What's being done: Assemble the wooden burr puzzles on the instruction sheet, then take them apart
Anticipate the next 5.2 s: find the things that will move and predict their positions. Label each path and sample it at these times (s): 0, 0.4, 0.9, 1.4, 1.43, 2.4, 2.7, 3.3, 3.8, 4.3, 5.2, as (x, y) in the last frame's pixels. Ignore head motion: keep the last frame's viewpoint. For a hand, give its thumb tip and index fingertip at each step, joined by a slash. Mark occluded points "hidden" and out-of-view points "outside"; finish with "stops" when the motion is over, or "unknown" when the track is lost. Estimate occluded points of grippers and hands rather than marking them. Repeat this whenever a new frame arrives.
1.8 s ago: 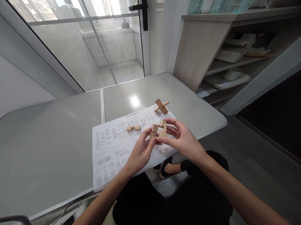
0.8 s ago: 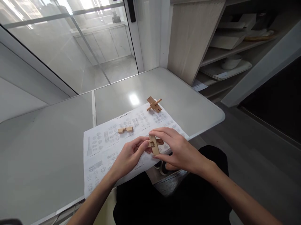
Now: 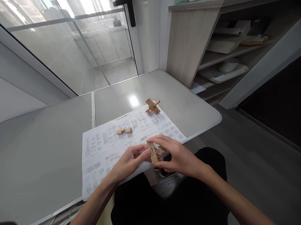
light wooden burr puzzle (notched base block): (157, 152) (143, 150) (124, 150) (124, 151) (125, 151) (131, 144) (132, 146) (134, 150) (139, 156) (135, 151) (139, 154)
light notched wooden block: (153, 154) (137, 154) (119, 153) (118, 150) (119, 149) (132, 139) (131, 142) (134, 151) (137, 159) (136, 152) hidden
light notched wooden block: (124, 131) (124, 131) (123, 132) (137, 134) (138, 134) (141, 143) (141, 147) (141, 147) (146, 153) (143, 152) hidden
left hand: (152, 150)/(159, 152) (141, 151)/(141, 157) (122, 148)/(125, 153) (120, 145)/(123, 141) (121, 145)/(123, 141) (132, 140)/(134, 137) (133, 145)/(136, 133) (135, 149)/(140, 136) (138, 153)/(146, 143) (145, 166)/(142, 144) (149, 171)/(144, 145)
right hand: (155, 164)/(145, 143) (137, 165)/(132, 140) (127, 134)/(125, 131) (135, 133)/(137, 134) (137, 132)/(138, 133) (137, 141)/(134, 145) (135, 146)/(134, 152) (135, 153)/(136, 159) (137, 163)/(141, 167) (137, 153)/(139, 161) (139, 144)/(137, 153)

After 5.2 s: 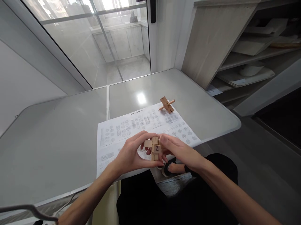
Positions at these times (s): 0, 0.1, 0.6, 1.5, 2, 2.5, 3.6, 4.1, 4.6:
light wooden burr puzzle (notched base block): (154, 148) (151, 145) (148, 144) (168, 119) (169, 112) (170, 117) stops
left hand: (163, 165)/(160, 139) (162, 160)/(157, 136) (159, 160)/(153, 135) (135, 143)/(134, 130) (107, 152)/(102, 140) (106, 151)/(99, 140) (108, 141)/(100, 134) (106, 144)/(100, 136) (105, 145)/(99, 137)
right hand: (157, 137)/(152, 147) (157, 138)/(153, 141) (154, 143)/(154, 147) (170, 119)/(171, 126) (172, 111)/(169, 118) (158, 131)/(159, 136) (156, 132)/(156, 137) (155, 133)/(156, 139) (154, 134)/(156, 141)

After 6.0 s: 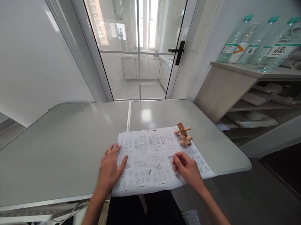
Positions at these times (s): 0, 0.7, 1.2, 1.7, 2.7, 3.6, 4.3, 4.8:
flat brown wooden piece with side notch: (182, 129) (182, 129) (181, 130) (152, 149) (146, 162) (144, 166) (139, 160) (135, 162)
flat brown wooden piece with side notch: hidden hidden hidden (146, 154) (136, 166) (133, 171) (153, 158) (159, 160)
flat brown wooden piece with closed slot: (184, 129) (184, 129) (183, 130) (153, 147) (151, 160) (150, 167) (139, 164) (135, 166)
left hand: (126, 156)/(121, 146) (125, 158)/(122, 148) (125, 158)/(122, 148) (148, 164)/(140, 140) (148, 177)/(144, 149) (144, 180)/(142, 154) (138, 171)/(136, 151) (135, 174)/(132, 151)
right hand: (174, 156)/(174, 162) (193, 131)/(193, 131) (186, 126)/(186, 127) (158, 144)/(158, 144) (153, 162)/(152, 163) (153, 169)/(150, 169) (148, 165)/(153, 148) (158, 167)/(156, 149)

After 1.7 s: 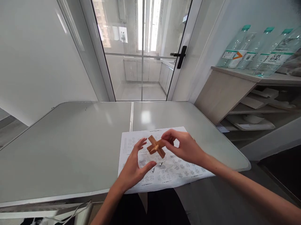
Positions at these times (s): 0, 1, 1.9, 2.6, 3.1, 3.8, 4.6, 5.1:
flat brown wooden piece with side notch: (157, 146) (151, 159) (149, 163) (144, 158) (140, 159) (146, 161) (149, 159) (155, 166)
flat brown wooden piece with side notch: (153, 150) (143, 162) (141, 167) (158, 155) (163, 158) stops
flat brown wooden piece with closed slot: (158, 145) (156, 158) (154, 164) (144, 161) (141, 163) (146, 174) (152, 167) (160, 177)
left hand: (153, 161)/(145, 138) (153, 173)/(149, 146) (149, 177)/(147, 151) (143, 168)/(142, 148) (140, 171)/(138, 148) (146, 177)/(144, 150) (144, 160)/(149, 157) (147, 163)/(154, 160)
right hand: (164, 141)/(163, 142) (159, 158)/(157, 160) (158, 165)/(155, 166) (154, 162)/(157, 147) (161, 165)/(159, 148) (155, 173)/(154, 177) (158, 165)/(159, 172) (166, 174)/(167, 181)

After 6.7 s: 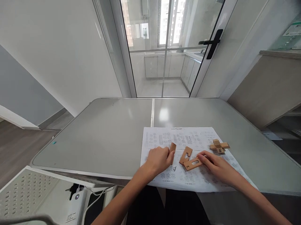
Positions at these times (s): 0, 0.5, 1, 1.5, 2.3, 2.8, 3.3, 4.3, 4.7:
light wooden burr puzzle (notched base block): (219, 147) (219, 147) (219, 147) (219, 147) (219, 147) (219, 147) (219, 147) (216, 142) (213, 139)
flat brown wooden piece with side notch: (173, 151) (176, 148) hidden hidden hidden hidden (145, 135) stops
flat brown wooden piece with side notch: (186, 156) (186, 156) hidden hidden (156, 133) (155, 133) (154, 131) stops
flat brown wooden piece with closed slot: (194, 163) (192, 161) hidden hidden (159, 135) stops
left hand: (173, 152)/(167, 160) (181, 153)/(175, 150) (190, 157)/(193, 145) (168, 141)/(168, 132) (159, 140)/(159, 129) (154, 133)/(152, 126) (153, 123)/(152, 119) (153, 118)/(152, 116) (153, 118)/(152, 116)
right hand: (197, 154)/(198, 162) (193, 150)/(194, 152) (199, 148)/(197, 148) (198, 148)/(196, 150) (198, 148)/(196, 149) (198, 147)/(196, 149) (198, 146)/(196, 148) (207, 140)/(218, 133) (206, 140)/(211, 133)

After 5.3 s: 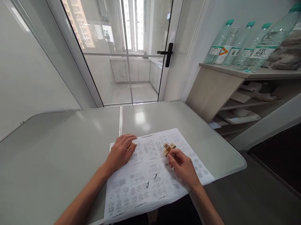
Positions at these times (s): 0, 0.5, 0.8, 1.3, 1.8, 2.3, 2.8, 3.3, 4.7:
light wooden burr puzzle (notched base block): (169, 149) (162, 156) (162, 155) (162, 154) (162, 154) (163, 152) (165, 155) (166, 155) (166, 158)
left hand: (135, 145)/(138, 140) (171, 171)/(174, 151) (169, 165)/(168, 147) (170, 165)/(167, 148) (169, 161)/(166, 145) (168, 162)/(167, 142) (171, 167)/(168, 145) (171, 168)/(169, 146) (166, 152)/(171, 158)
right hand: (168, 156)/(169, 158) (166, 162)/(171, 167) (170, 156)/(168, 151) (170, 154)/(166, 153) (169, 156)/(167, 154) (171, 153)/(169, 147) (169, 155)/(168, 154) (170, 155)/(170, 155) (172, 157)/(168, 154)

